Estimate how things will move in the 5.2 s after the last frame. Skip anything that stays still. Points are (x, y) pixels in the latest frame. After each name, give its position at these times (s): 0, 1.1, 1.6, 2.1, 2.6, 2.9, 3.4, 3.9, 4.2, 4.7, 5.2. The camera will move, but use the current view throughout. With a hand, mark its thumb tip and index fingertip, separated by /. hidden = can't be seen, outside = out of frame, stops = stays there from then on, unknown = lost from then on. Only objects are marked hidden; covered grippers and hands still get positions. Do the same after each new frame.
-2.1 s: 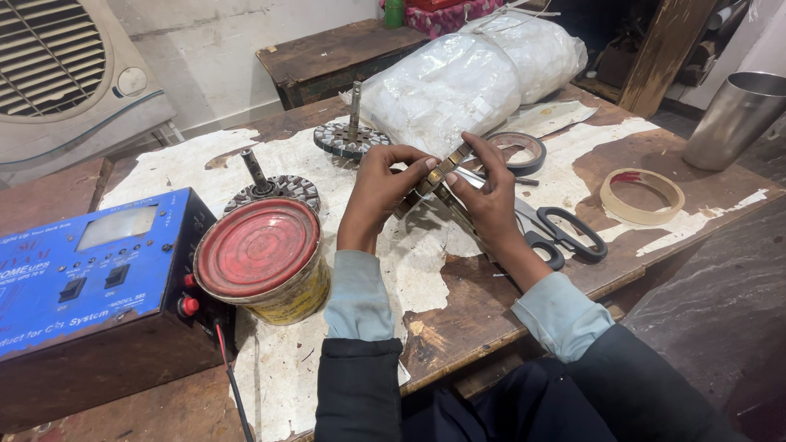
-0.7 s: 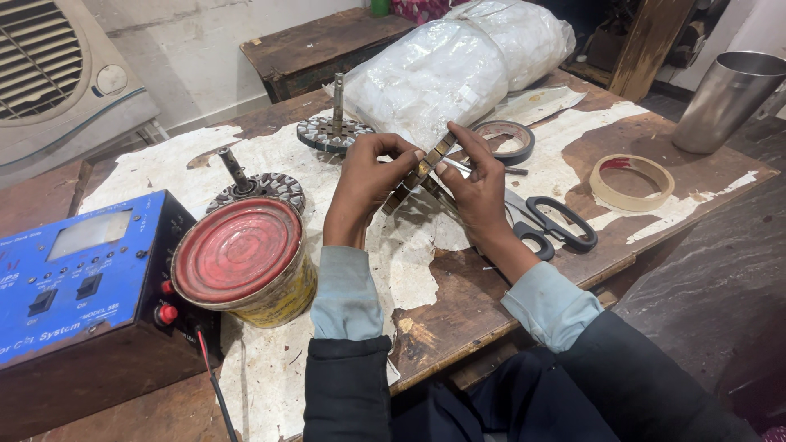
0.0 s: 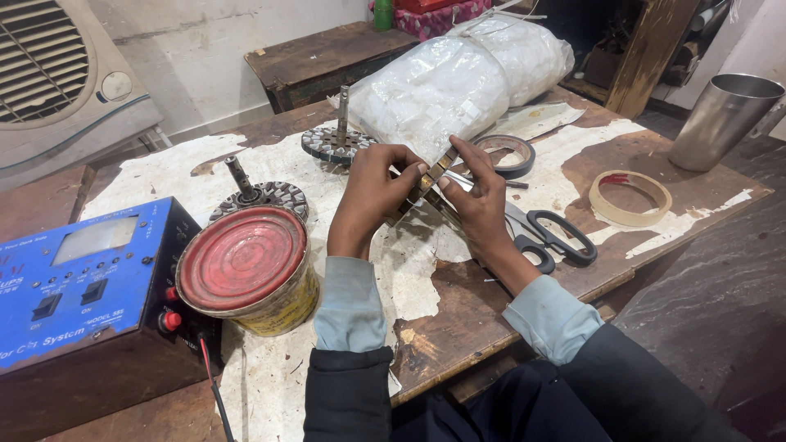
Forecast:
metal fan stator with shaft: (425, 185) (399, 185) (401, 182) (402, 181) (397, 187) (392, 189) (392, 197) (384, 206) (388, 201) (373, 200) (389, 191)
black-handled scissors: (526, 222) (526, 222) (526, 222) (526, 222) (526, 222) (526, 222) (526, 222) (526, 222) (526, 222) (526, 222) (495, 235)
left hand: (422, 165)/(420, 170) (394, 170)/(396, 167) (400, 166)/(401, 169) (401, 162)/(400, 165) (396, 169)/(396, 172) (389, 171)/(387, 175) (387, 176)/(385, 181) (377, 186)/(375, 190) (383, 181)/(378, 187) (384, 210)/(378, 186) (398, 187)/(384, 174)
right hand: (445, 175)/(455, 133) (404, 178)/(414, 146) (407, 178)/(421, 142) (414, 178)/(427, 139) (413, 182)/(422, 144) (405, 185)/(414, 144) (407, 191)/(414, 146) (400, 202)/(403, 159) (403, 196)/(409, 151) (393, 202)/(401, 151) (433, 196)/(443, 186)

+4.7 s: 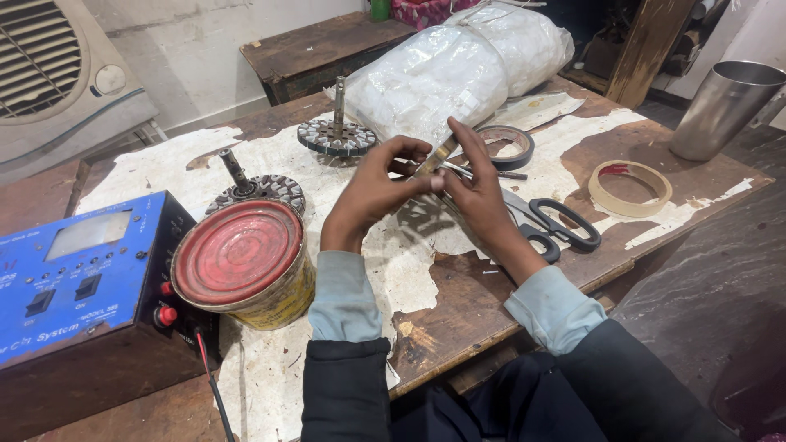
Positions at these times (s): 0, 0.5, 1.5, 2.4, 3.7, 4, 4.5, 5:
metal fan stator with shaft: (425, 171) (441, 161) (376, 156) (385, 152) (407, 175) (417, 177) (423, 179) (437, 180)
black-handled scissors: (526, 210) (542, 206) (509, 182) (488, 187) (483, 207) (496, 215) (512, 224) (526, 224)
left hand: (439, 179)/(430, 157) (451, 157)/(437, 145) (346, 137)/(342, 141) (354, 134)/(353, 129) (402, 144)/(403, 153) (411, 142)/(419, 153) (399, 134)/(411, 141) (458, 174)/(440, 133)
right hand: (443, 173)/(452, 122) (478, 169)/(487, 159) (426, 160)/(437, 151) (410, 163)/(437, 166) (423, 167)/(455, 178) (438, 173)/(470, 185) (453, 183)/(486, 197) (473, 175)/(497, 195)

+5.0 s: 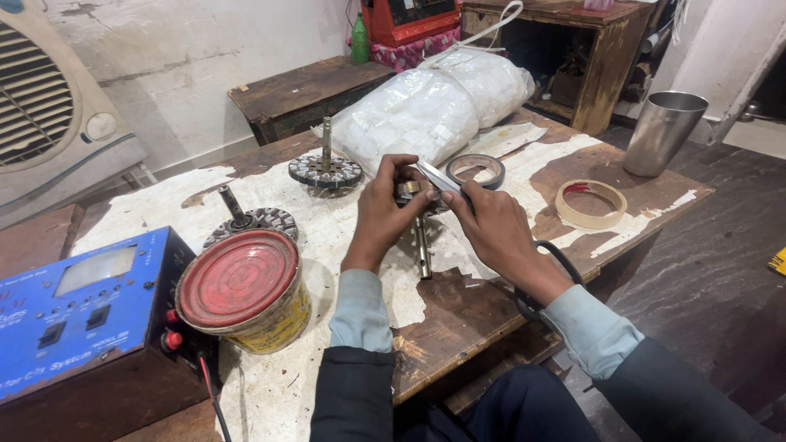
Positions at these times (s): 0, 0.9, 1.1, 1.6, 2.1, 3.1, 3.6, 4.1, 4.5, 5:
metal fan stator with shaft: (415, 199) (381, 186) (381, 185) (372, 186) (370, 186) (362, 190) (361, 190) (363, 191) (365, 191) (370, 193)
black-handled scissors: (491, 231) (465, 229) (459, 227) (451, 224) (450, 211) (448, 186) (447, 188) (443, 223) (443, 220) (452, 216)
left hand: (432, 193)/(415, 159) (355, 171)/(364, 153) (372, 164)/(365, 157) (358, 162)/(357, 144) (360, 163)/(356, 145) (363, 166)/(354, 163) (356, 164)/(350, 161) (352, 164)/(343, 161) (337, 159)/(352, 154) (348, 160)/(358, 158)
right hand: (444, 192)/(467, 209) (412, 195)/(434, 208) (402, 192)/(425, 205) (407, 177)/(425, 202) (398, 171)/(422, 196) (393, 172)/(420, 183) (391, 172)/(417, 185) (388, 197)/(392, 182) (381, 187)/(393, 184) (398, 187)/(400, 169)

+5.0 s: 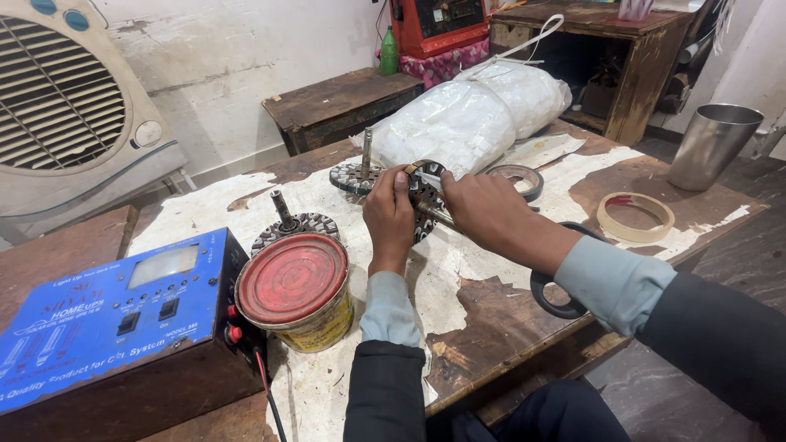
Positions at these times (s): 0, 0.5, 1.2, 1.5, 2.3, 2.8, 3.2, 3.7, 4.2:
metal fan stator with shaft: (419, 201) (424, 201) (415, 200) (425, 201) (433, 199) (430, 198) (430, 199) (431, 197) (439, 199)
black-handled scissors: (504, 226) (502, 221) (503, 242) (505, 244) (507, 234) (494, 226) (494, 223) (506, 237) (517, 230)
left hand: (399, 169)/(407, 167) (407, 170)/(415, 166) (395, 170)/(393, 173) (406, 176)/(399, 165) (409, 179)/(407, 174) (406, 183)/(404, 179) (411, 183)/(408, 178) stops
right hand: (448, 196)/(450, 178) (443, 186)/(452, 190) (441, 204)/(453, 210) (443, 212)/(449, 198) (448, 200)/(455, 183) (436, 196)/(445, 196) (428, 182)/(445, 191) (453, 203)/(466, 201) (468, 192)/(471, 183)

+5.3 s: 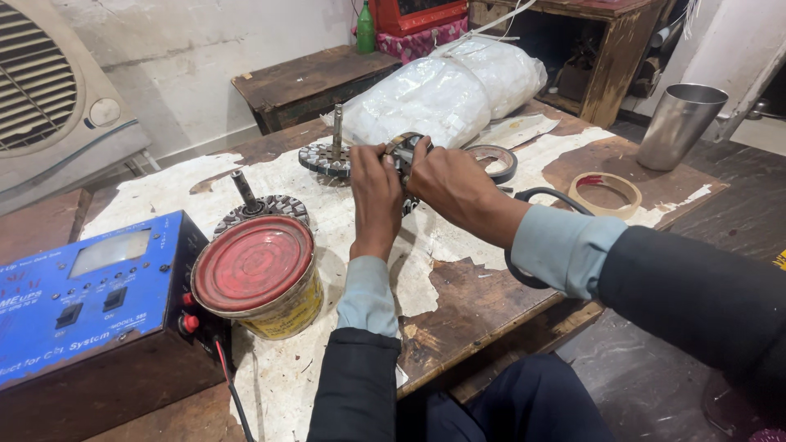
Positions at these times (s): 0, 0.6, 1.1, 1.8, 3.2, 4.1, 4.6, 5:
metal fan stator with shaft: (408, 172) (406, 172) (418, 181) (400, 177) (404, 168) (401, 169) (393, 170) (390, 171)
black-handled scissors: (489, 204) (472, 206) (501, 214) (490, 215) (496, 189) (481, 190) (495, 225) (494, 225)
left hand: (387, 155)/(386, 155) (392, 154)/(387, 153) (405, 175)/(400, 134) (379, 158)/(370, 154) (393, 156)/(386, 147) (388, 155)/(381, 148) (379, 151)/(376, 138) (377, 148)/(375, 138)
right hand: (434, 168)/(425, 134) (419, 178)/(428, 180) (441, 178)/(457, 178) (438, 180)/(444, 159) (440, 162)/(428, 129) (419, 179)/(432, 177) (415, 155)/(412, 126) (391, 144)/(384, 133)

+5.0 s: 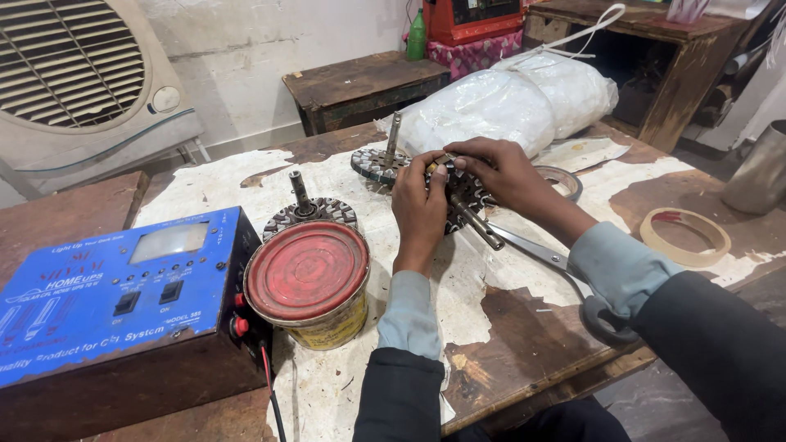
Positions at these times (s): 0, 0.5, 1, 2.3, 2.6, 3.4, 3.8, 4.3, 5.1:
metal fan stator with shaft: (452, 193) (461, 196) (462, 197) (465, 198) (465, 199) (466, 198) (467, 200) (460, 200) (486, 218)
left hand: (440, 167)/(439, 155) (450, 170)/(450, 159) (450, 170)/(449, 161) (458, 172)/(455, 165) (459, 176)/(452, 165) (465, 179)/(448, 162) (471, 172)/(457, 166) (461, 169)/(458, 172) (492, 191)/(489, 189)
right hand: (457, 164)/(449, 151) (467, 165)/(464, 154) (467, 166)/(465, 153) (478, 168)/(467, 145) (472, 173)/(465, 145) (471, 168)/(461, 147) (481, 181)/(459, 152) (474, 177)/(456, 153) (520, 209)/(494, 167)

